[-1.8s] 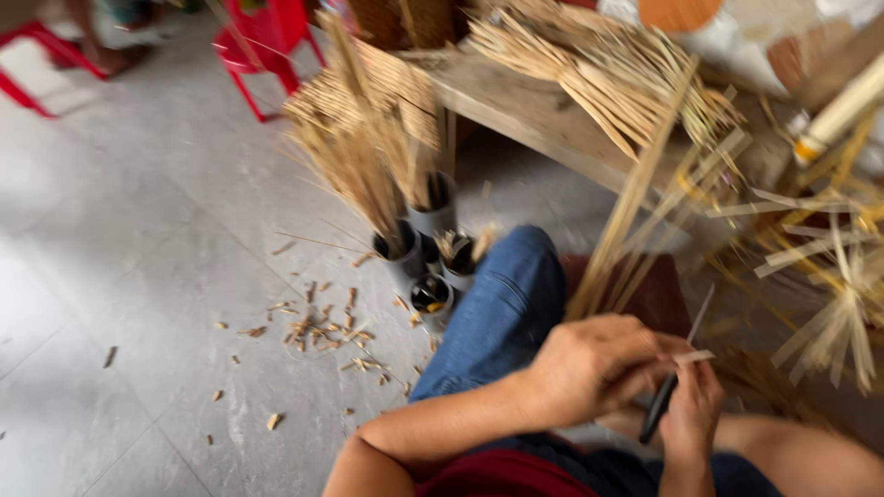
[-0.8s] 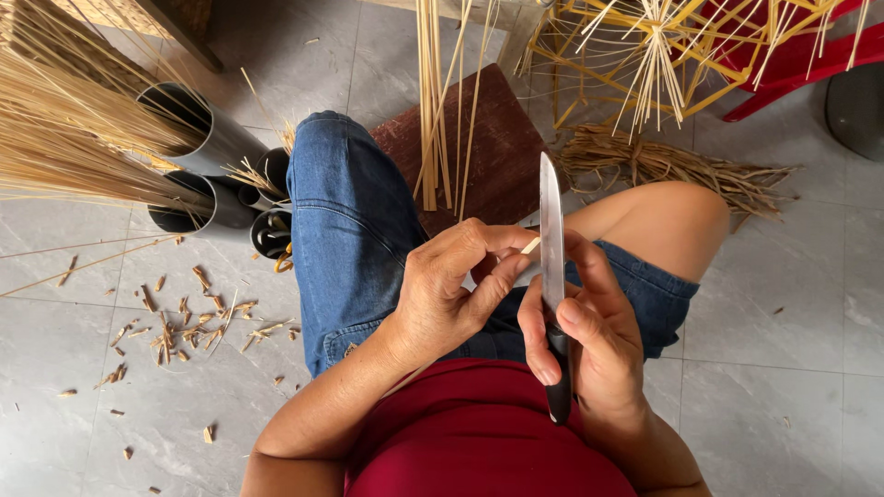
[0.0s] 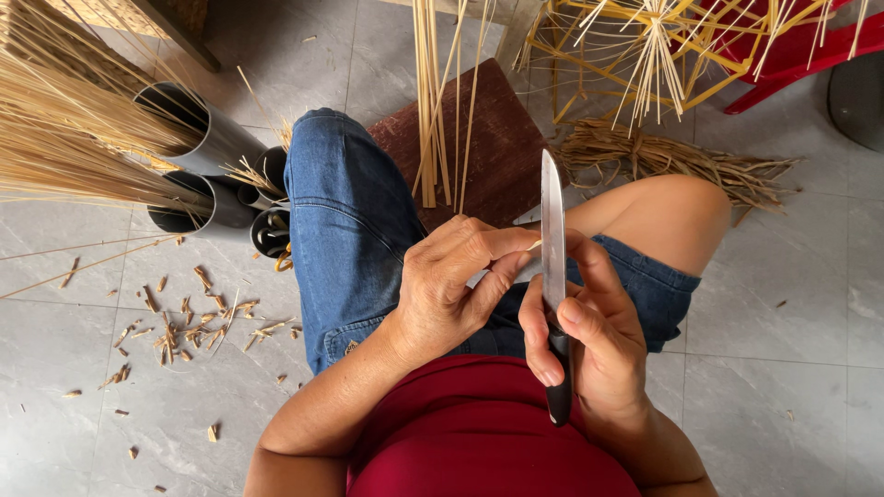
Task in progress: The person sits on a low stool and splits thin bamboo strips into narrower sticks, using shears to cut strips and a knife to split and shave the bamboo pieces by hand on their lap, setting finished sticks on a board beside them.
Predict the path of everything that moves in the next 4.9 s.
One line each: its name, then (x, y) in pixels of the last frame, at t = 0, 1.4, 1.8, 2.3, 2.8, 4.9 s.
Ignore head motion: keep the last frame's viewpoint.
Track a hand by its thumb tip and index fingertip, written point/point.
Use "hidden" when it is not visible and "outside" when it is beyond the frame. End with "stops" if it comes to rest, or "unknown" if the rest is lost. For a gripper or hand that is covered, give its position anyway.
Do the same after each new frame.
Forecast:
black-handled knife: (554, 286) (563, 283) (556, 281) (534, 278) (539, 305) (534, 252)
thin bamboo strip: (467, 311) (487, 305) (473, 326) (453, 307) (442, 336) (459, 168)
left hand: (528, 255)/(534, 235) (527, 253)/(541, 236) (523, 264)/(532, 241) (510, 243)/(514, 223) (563, 203)/(562, 192) (406, 14)/(410, 21)
right hand: (573, 299)/(547, 228) (584, 291)/(556, 225) (578, 282)/(548, 222) (551, 271)/(519, 236) (535, 278)/(510, 234) (518, 236)/(505, 233)

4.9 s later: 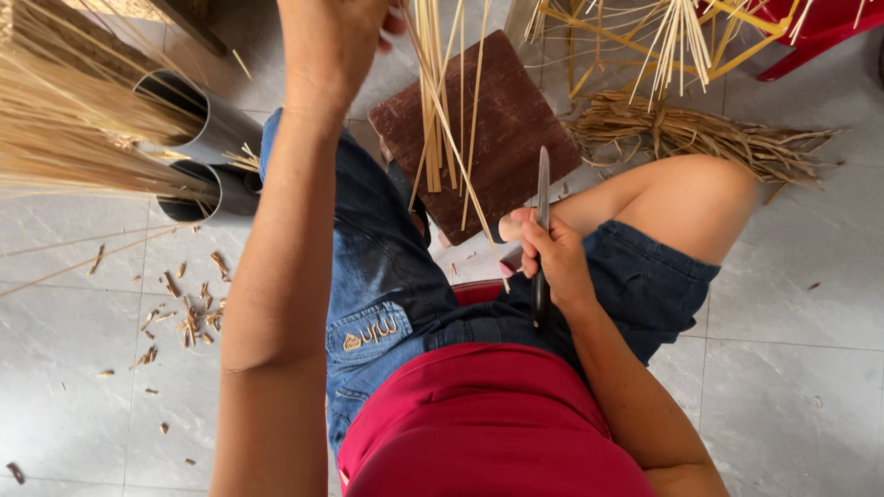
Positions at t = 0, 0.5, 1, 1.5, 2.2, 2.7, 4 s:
black-handled knife: (541, 237) (521, 182) (557, 145) (567, 116) (521, 93) (525, 152) (788, 272)
thin bamboo strip: (456, 152) (492, 53) (558, 2) outside (493, 16) (520, 113) (520, 113)
thin bamboo strip: hidden hidden hidden hidden (417, 25) (436, 34) (453, 116)
left hand: outside (479, 51)/(482, 54) (487, 109)/(471, 110) (488, 90)/(481, 100) (430, 38)/(432, 23) (452, 50)/(454, 28) (432, 106)/(441, 101)
right hand: (525, 221)/(512, 217) (498, 174)/(494, 182) (534, 129)/(535, 142) (540, 104)/(541, 115) (501, 80)/(510, 92) (512, 136)/(502, 135) (790, 280)/(703, 234)

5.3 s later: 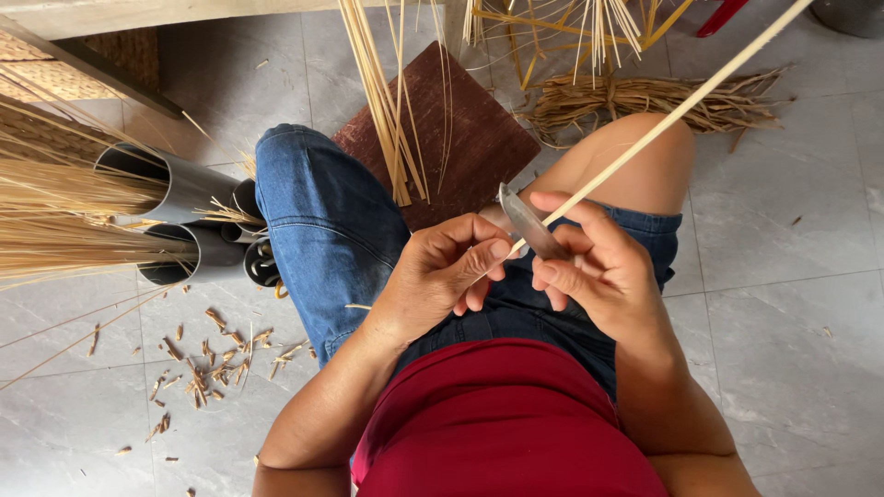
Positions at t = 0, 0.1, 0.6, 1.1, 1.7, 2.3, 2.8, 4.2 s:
black-handled knife: (541, 242) (540, 245) (562, 246) (521, 248) (522, 272) (501, 271) (537, 248) (596, 198)
thin bamboo strip: (587, 189) (589, 195) (609, 209) (558, 163) (469, 161) (448, 148) (458, 148) (473, 161)
left hand: (497, 246)/(510, 253) (497, 248)/(511, 258) (494, 270)/(508, 287) (489, 233)/(502, 235) (468, 208)/(480, 190) (443, 182)/(466, 164) (450, 190)/(465, 180) (447, 191)/(467, 184)
right hand: (543, 266)/(543, 199) (539, 268)/(540, 206) (552, 270)/(556, 225) (527, 276)/(524, 209) (519, 280)/(501, 211) (500, 272)/(471, 220) (542, 256)/(526, 191) (599, 204)/(619, 138)

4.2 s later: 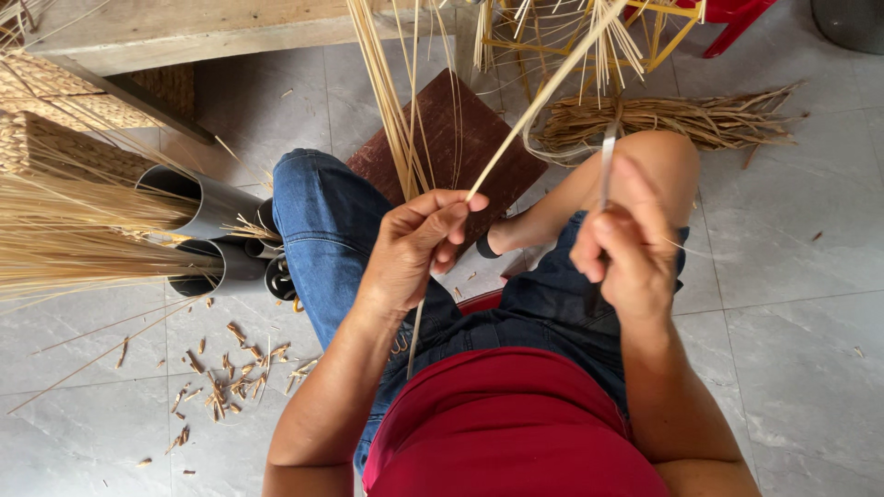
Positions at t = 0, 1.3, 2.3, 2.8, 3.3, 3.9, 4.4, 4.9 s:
black-handled knife: (602, 214) outside (609, 212) (594, 205) (552, 219) (548, 228) stops
thin bamboo strip: (483, 179) (447, 269) (450, 254) (571, 131) (492, 143) (451, 102) stops
left hand: (459, 208)/(478, 202) (316, 314)/(332, 311) (355, 301)/(371, 297) (300, 295)/(301, 275) (510, 233)/(516, 232) (467, 155)/(468, 154) (455, 158)/(439, 147) (423, 132)/(414, 140)
right hand: (606, 220)/(623, 157) outside (581, 213)/(579, 182) (562, 185)/(553, 201) (527, 211)/(515, 207) (521, 210)/(509, 207) stops

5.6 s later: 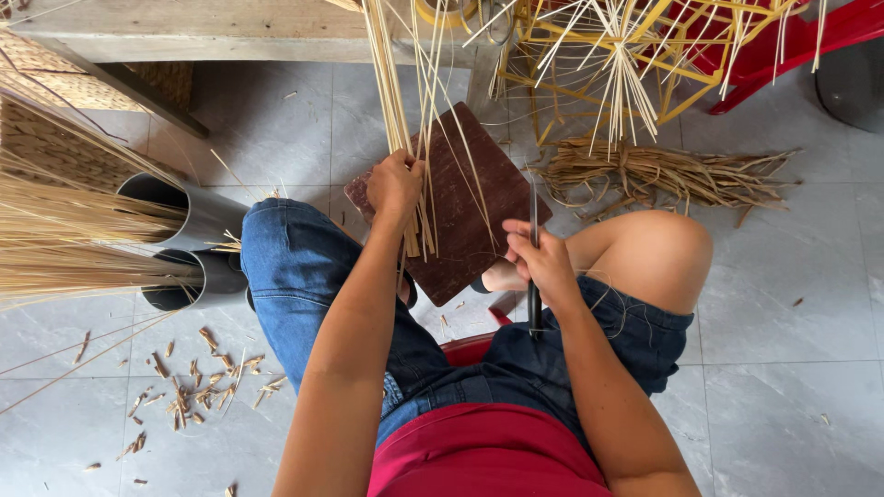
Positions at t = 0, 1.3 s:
black-handled knife: (533, 262) (530, 210)
thin bamboo strip: (391, 117) (474, 141)
left hand: (422, 161)/(413, 165) (479, 196)/(487, 206)
right hand: (510, 237)/(504, 224) (513, 187)/(499, 187)

